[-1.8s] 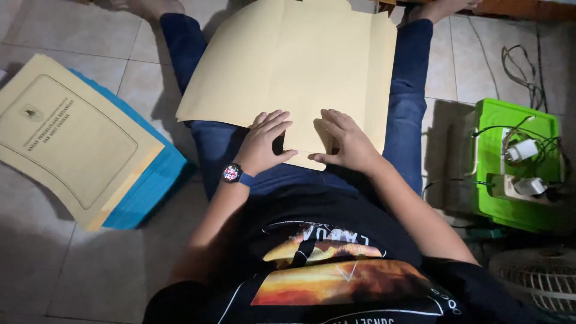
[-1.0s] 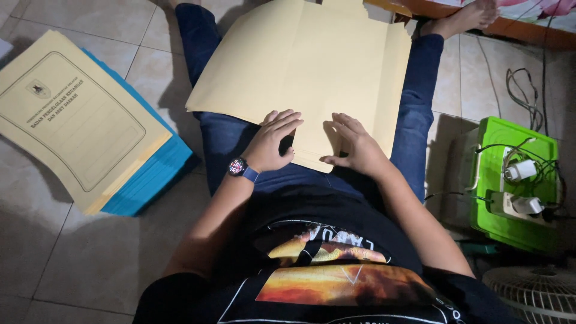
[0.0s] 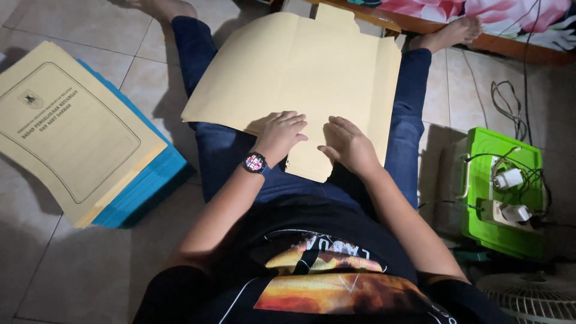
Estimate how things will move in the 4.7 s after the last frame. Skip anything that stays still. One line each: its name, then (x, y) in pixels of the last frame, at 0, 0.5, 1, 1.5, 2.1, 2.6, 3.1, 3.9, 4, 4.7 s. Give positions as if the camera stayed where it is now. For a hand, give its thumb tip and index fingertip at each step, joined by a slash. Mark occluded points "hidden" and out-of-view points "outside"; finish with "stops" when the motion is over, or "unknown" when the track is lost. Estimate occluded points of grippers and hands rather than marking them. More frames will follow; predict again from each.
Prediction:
yellow paper folder: (304, 83) (306, 84) (300, 85) (284, 82) (287, 84) (310, 86) (304, 93) (302, 121) (295, 121) (303, 116)
left hand: (309, 138)/(306, 123) (319, 143)/(323, 126) (296, 137)/(308, 132) (301, 149)/(319, 142) (306, 150)/(324, 136) (297, 140)/(313, 136) (232, 70)/(227, 65) (273, 99)/(265, 81) (271, 97)/(264, 81) (273, 167)/(273, 137)
right hand: (322, 149)/(330, 125) (332, 141)/(323, 135) (375, 129)/(373, 115) (326, 139)/(335, 114) (340, 91)/(354, 76) (391, 110)/(408, 84) (376, 92)/(384, 83) (279, 101)/(279, 77) (301, 84)/(307, 64) (351, 120)/(367, 105)

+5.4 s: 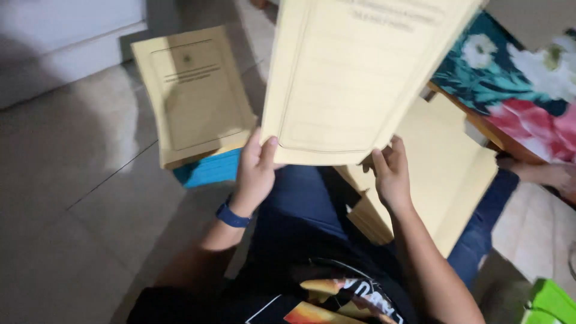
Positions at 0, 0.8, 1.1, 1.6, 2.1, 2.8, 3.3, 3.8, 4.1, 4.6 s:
yellow paper folder: (356, 67) (198, 100) (202, 95) stops
yellow paper folder: (432, 171) (432, 171) (432, 171) (432, 171) (443, 159) (416, 157) (415, 158) (421, 146) (422, 148) (407, 144)
left hand: (276, 137)/(271, 124) (198, 161)/(177, 148) (206, 161)/(182, 146) (385, 208)/(399, 184) (374, 211)/(392, 184) (387, 194)/(397, 186) (391, 195)/(392, 187) (398, 189)/(414, 183) (394, 202)/(411, 199) (388, 213)/(402, 209)
right hand: (377, 150)/(380, 131) (252, 149)/(255, 133) (269, 146)/(272, 128) (402, 223)/(416, 201) (390, 228)/(414, 200) (413, 207)/(424, 200) (405, 211)/(413, 197) (438, 214)/(458, 200) (456, 226)/(458, 221) (413, 209)/(424, 194)

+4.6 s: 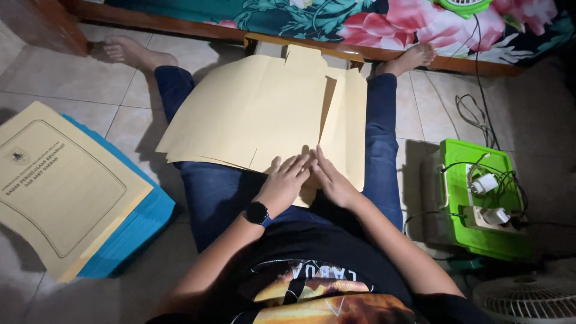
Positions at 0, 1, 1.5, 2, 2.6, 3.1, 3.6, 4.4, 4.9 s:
yellow paper folder: (265, 117) (277, 123) (302, 125) (285, 137) (281, 141) (283, 136) (285, 110) (55, 192) (63, 194)
left hand: (298, 180)/(307, 170) (300, 181)/(312, 177) (221, 128)/(221, 124) (247, 139)/(230, 118) (252, 138)/(247, 122) (254, 183)/(263, 170) (244, 176)/(235, 162) (28, 271)/outside (65, 262)/(50, 265)
right hand: (313, 165)/(317, 145) (375, 135)/(370, 124) (359, 122)/(361, 107) (332, 132)/(334, 114) (312, 123)/(320, 105) (378, 127)/(380, 113) (329, 153)/(337, 143) (118, 177)/(110, 156) (123, 205)/(120, 173)

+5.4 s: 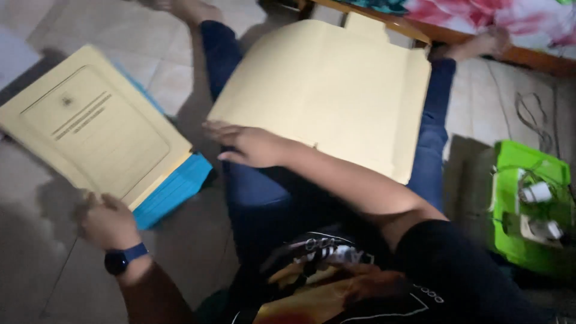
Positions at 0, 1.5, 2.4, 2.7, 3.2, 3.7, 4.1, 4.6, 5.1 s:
yellow paper folder: (328, 95) (348, 98) (357, 94) (348, 89) (331, 96) (322, 97) (329, 93) (372, 128) (344, 118)
left hand: (106, 197)/(93, 195) (327, 153)/(334, 137) (345, 146)/(358, 135) (340, 130)/(360, 119) (344, 168)/(349, 163) (348, 172)/(367, 167) (353, 155)/(380, 146) (310, 135)/(312, 136) (280, 96)/(263, 74)
right hand: (225, 158)/(207, 133) (363, 155)/(367, 144) (372, 151)/(363, 140) (416, 143)/(435, 124) (372, 146)/(385, 124) (380, 114)/(391, 95) (388, 89)/(393, 84) (431, 132)/(437, 123) (406, 121)/(416, 105)

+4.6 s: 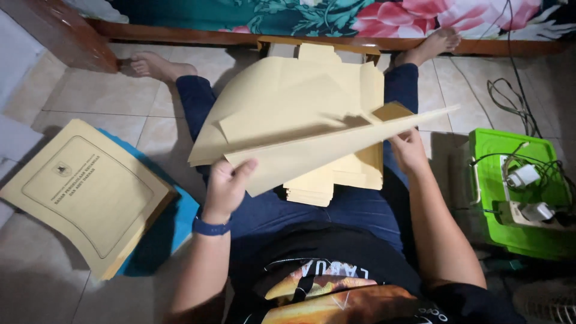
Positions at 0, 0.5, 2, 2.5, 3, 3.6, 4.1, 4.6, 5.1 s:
yellow paper folder: (315, 144) (297, 138) (285, 137) (133, 132) (46, 219) (55, 216) (85, 200) stops
yellow paper folder: (337, 171) (337, 171) (337, 171) (337, 171) (337, 171) (337, 171) (337, 171) (303, 119) (300, 115)
left hand: (254, 163)/(257, 163) (235, 129)/(214, 113) (257, 188)/(259, 177) (129, 222)/(145, 221) (102, 272)/(54, 270) (109, 273)/(79, 274) (235, 187)/(238, 176) (298, 187)/(293, 168) (292, 147)/(285, 124)
right hand: (385, 133)/(389, 123) (361, 127)/(367, 111) (398, 121)/(409, 103) (230, 165)/(228, 158) (143, 206)/(140, 186) (148, 220)/(144, 197) (318, 162)/(316, 151) (317, 195)/(322, 161) (322, 166)/(319, 148)

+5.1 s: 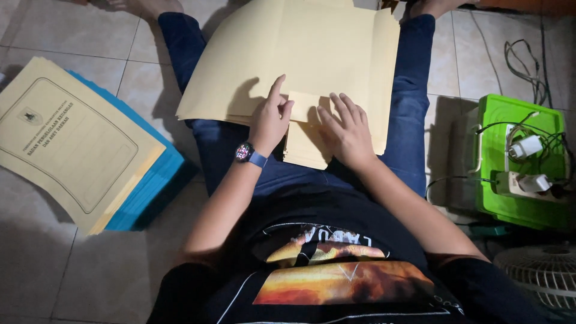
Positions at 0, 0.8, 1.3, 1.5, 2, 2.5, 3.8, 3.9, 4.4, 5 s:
yellow paper folder: (301, 65) (290, 65) (272, 71) (268, 69) (268, 71) (294, 77) (297, 104) (295, 102) (298, 104) (297, 90)
left hand: (289, 103)/(283, 76) (290, 117)/(304, 106) (296, 137)/(312, 122) (300, 141)/(320, 134) (299, 142)/(321, 133) (281, 132)/(301, 124) (254, 92)/(241, 74) (253, 91)/(238, 73) (269, 103)/(249, 82) (243, 158)/(248, 141)
right hand: (321, 127)/(319, 106) (345, 128)/(345, 104) (324, 133)/(323, 124) (324, 135)/(329, 125) (342, 47)/(351, 31) (393, 76)/(400, 49) (268, 86)/(265, 62) (292, 64)/(296, 44) (350, 101)/(364, 81) (419, 82)/(427, 62)

